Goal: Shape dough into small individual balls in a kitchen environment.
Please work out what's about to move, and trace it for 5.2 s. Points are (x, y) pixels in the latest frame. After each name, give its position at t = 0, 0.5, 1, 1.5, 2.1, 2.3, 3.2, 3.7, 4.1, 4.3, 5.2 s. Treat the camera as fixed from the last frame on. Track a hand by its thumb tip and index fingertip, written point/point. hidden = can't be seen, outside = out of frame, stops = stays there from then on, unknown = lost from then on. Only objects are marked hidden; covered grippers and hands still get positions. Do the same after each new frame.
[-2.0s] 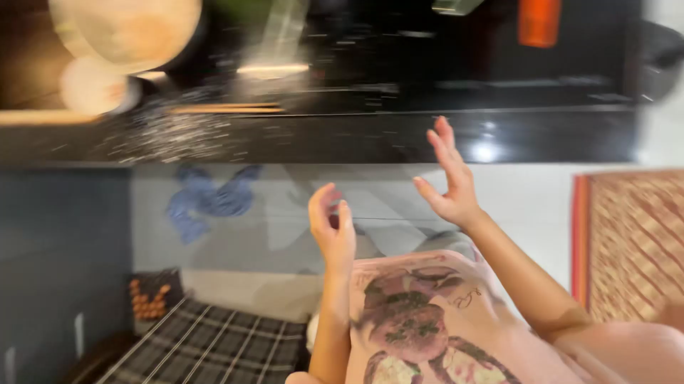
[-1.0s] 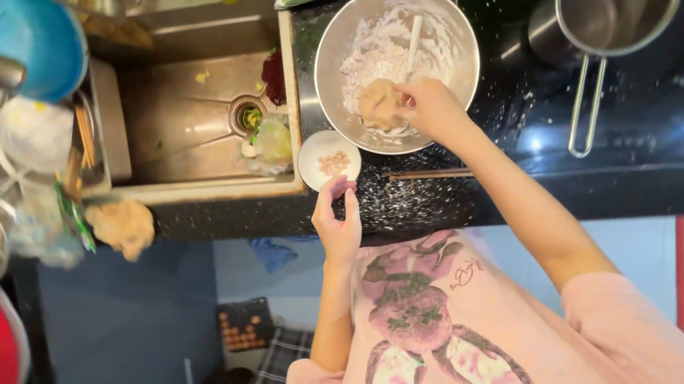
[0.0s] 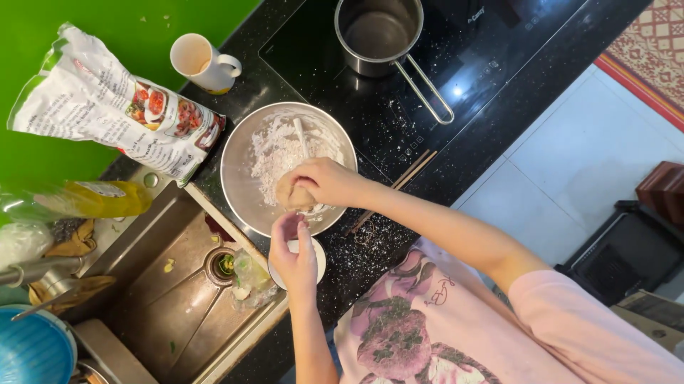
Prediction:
left hand: (302, 224)/(295, 214) (295, 228)/(290, 218) (285, 238)/(278, 229) (252, 269)/(242, 261) (252, 286)/(242, 278) (256, 276)/(248, 269) (280, 206)/(274, 190) (296, 185)/(294, 182) (274, 200)/(274, 183) (271, 231)/(273, 227) (274, 283)/(269, 283)
right hand: (298, 182)/(295, 179) (307, 197)/(314, 192) (308, 180)/(307, 178) (294, 219)/(294, 217) (277, 241)/(274, 232) (285, 192)/(281, 182) (312, 170)/(311, 169) (314, 177)/(315, 170) (313, 174)/(305, 168) (315, 179)/(310, 180) (286, 273)/(281, 266)

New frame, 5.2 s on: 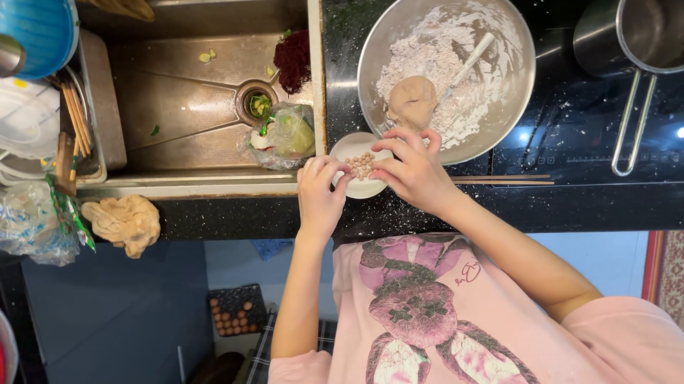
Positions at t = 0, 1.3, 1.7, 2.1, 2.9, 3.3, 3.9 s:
large lump of tan dough: (411, 102) (433, 109) (431, 103) (416, 102) (416, 102) (416, 102) (423, 107)
left hand: (352, 175)/(347, 171) (448, 83)/(443, 83) (429, 95)/(437, 91) (375, 144)/(385, 136) (340, 171)/(342, 165) (364, 175)/(355, 174) (424, 110)/(436, 93)
right hand: (374, 175)/(376, 166) (458, 103)/(456, 103) (467, 97)/(465, 96) (451, 118)/(449, 109) (378, 165)/(378, 157) (376, 180)/(379, 167) (432, 107)/(437, 97)

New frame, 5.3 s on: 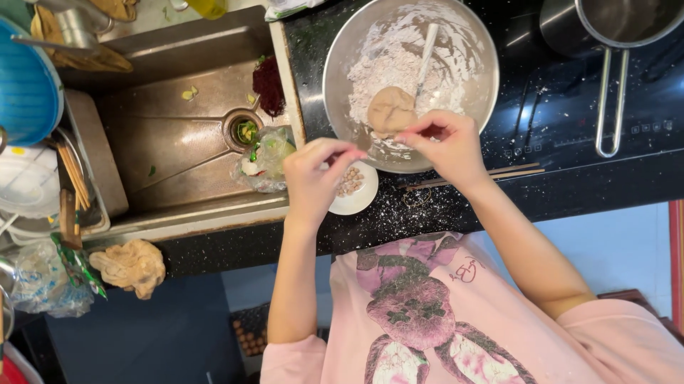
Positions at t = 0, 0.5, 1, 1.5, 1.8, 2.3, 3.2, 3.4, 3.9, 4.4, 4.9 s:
left hand: (357, 150)/(354, 148) (314, 193)/(312, 193) (322, 190)/(323, 188) (345, 186)/(338, 185) (379, 149)/(371, 137) (403, 109)/(398, 107) (377, 118)/(381, 121) (377, 139)/(372, 140) (349, 165)/(354, 154) (316, 197)/(317, 195) (327, 198)/(323, 195)
right hand: (407, 136)/(406, 131) (351, 179)/(355, 167) (342, 194)/(350, 187) (357, 191)/(355, 174) (414, 116)/(421, 95) (423, 107)/(425, 105) (432, 105)/(427, 94) (424, 108)/(426, 103) (423, 98)/(419, 92) (363, 175)/(362, 172) (347, 198)/(347, 188)

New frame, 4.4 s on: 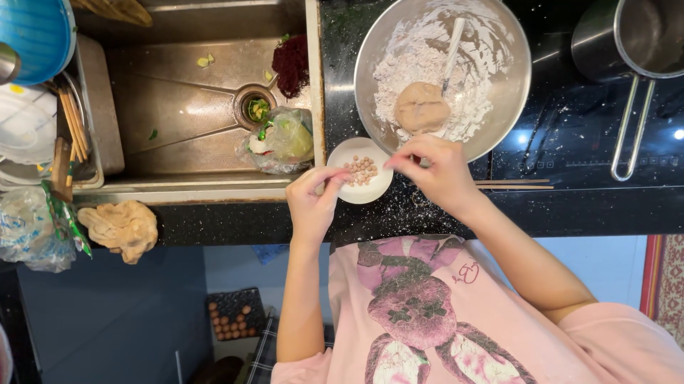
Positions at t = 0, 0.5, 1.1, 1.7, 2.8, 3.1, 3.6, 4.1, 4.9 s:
large lump of tan dough: (421, 108) (421, 108) (421, 108) (432, 113) (425, 108) (425, 108) (425, 108) (425, 108) (438, 107)
left hand: (343, 174)/(345, 172) (351, 179)/(347, 175) (370, 159)/(368, 143) (429, 102)/(428, 99) (339, 178)/(342, 172) (348, 180)/(346, 173) (353, 170)/(352, 166) (414, 138)/(409, 121) (428, 81)/(430, 75)
right hand: (395, 158)/(394, 155) (374, 180)/(376, 170) (429, 126)/(435, 114) (469, 91)/(467, 98) (389, 170)/(387, 166) (374, 183)/(382, 172) (391, 179)/(370, 170) (435, 111)/(446, 91) (472, 99)/(470, 90)

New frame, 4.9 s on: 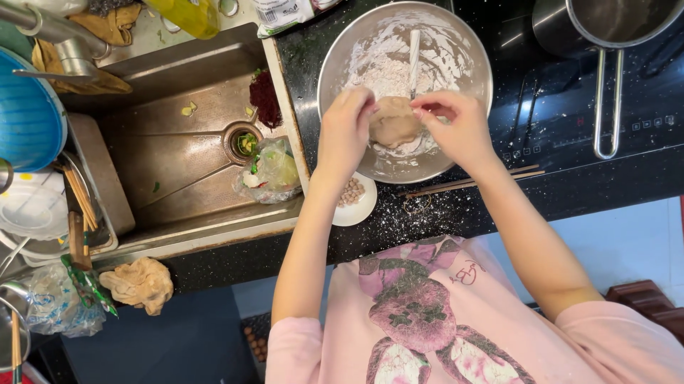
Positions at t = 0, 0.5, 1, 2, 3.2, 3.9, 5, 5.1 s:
left hand: (369, 107)/(368, 101) (321, 195)/(316, 195) (300, 208)/(300, 202) (334, 186)/(326, 178) (360, 123)/(370, 114) (302, 209)/(308, 204) (334, 206)/(322, 206) (337, 202)/(319, 192)
right hand: (417, 112)/(414, 104) (371, 172)/(371, 168) (340, 198)/(331, 191) (379, 172)/(382, 160) (422, 115)/(414, 111) (353, 197)/(348, 194) (344, 220)/(342, 202) (356, 207)/(357, 192)

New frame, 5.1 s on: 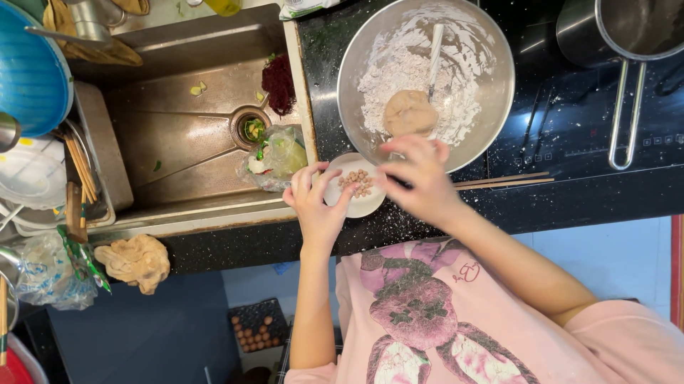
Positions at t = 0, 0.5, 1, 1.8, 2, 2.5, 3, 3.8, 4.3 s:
left hand: (355, 186)/(338, 174) (404, 113)/(409, 98) (405, 103)/(398, 105) (345, 176)/(343, 173) (324, 181)/(331, 178) (335, 190)/(337, 185) (339, 186)/(334, 180) (354, 188)/(362, 178) (358, 184)/(358, 171)
right hand: (375, 192)/(378, 177) (415, 104)/(416, 102) (436, 80)/(431, 83) (394, 167)/(394, 162) (380, 169)/(371, 168) (372, 188)/(371, 184) (363, 200)/(361, 188) (408, 138)/(409, 131) (371, 93)/(370, 79)

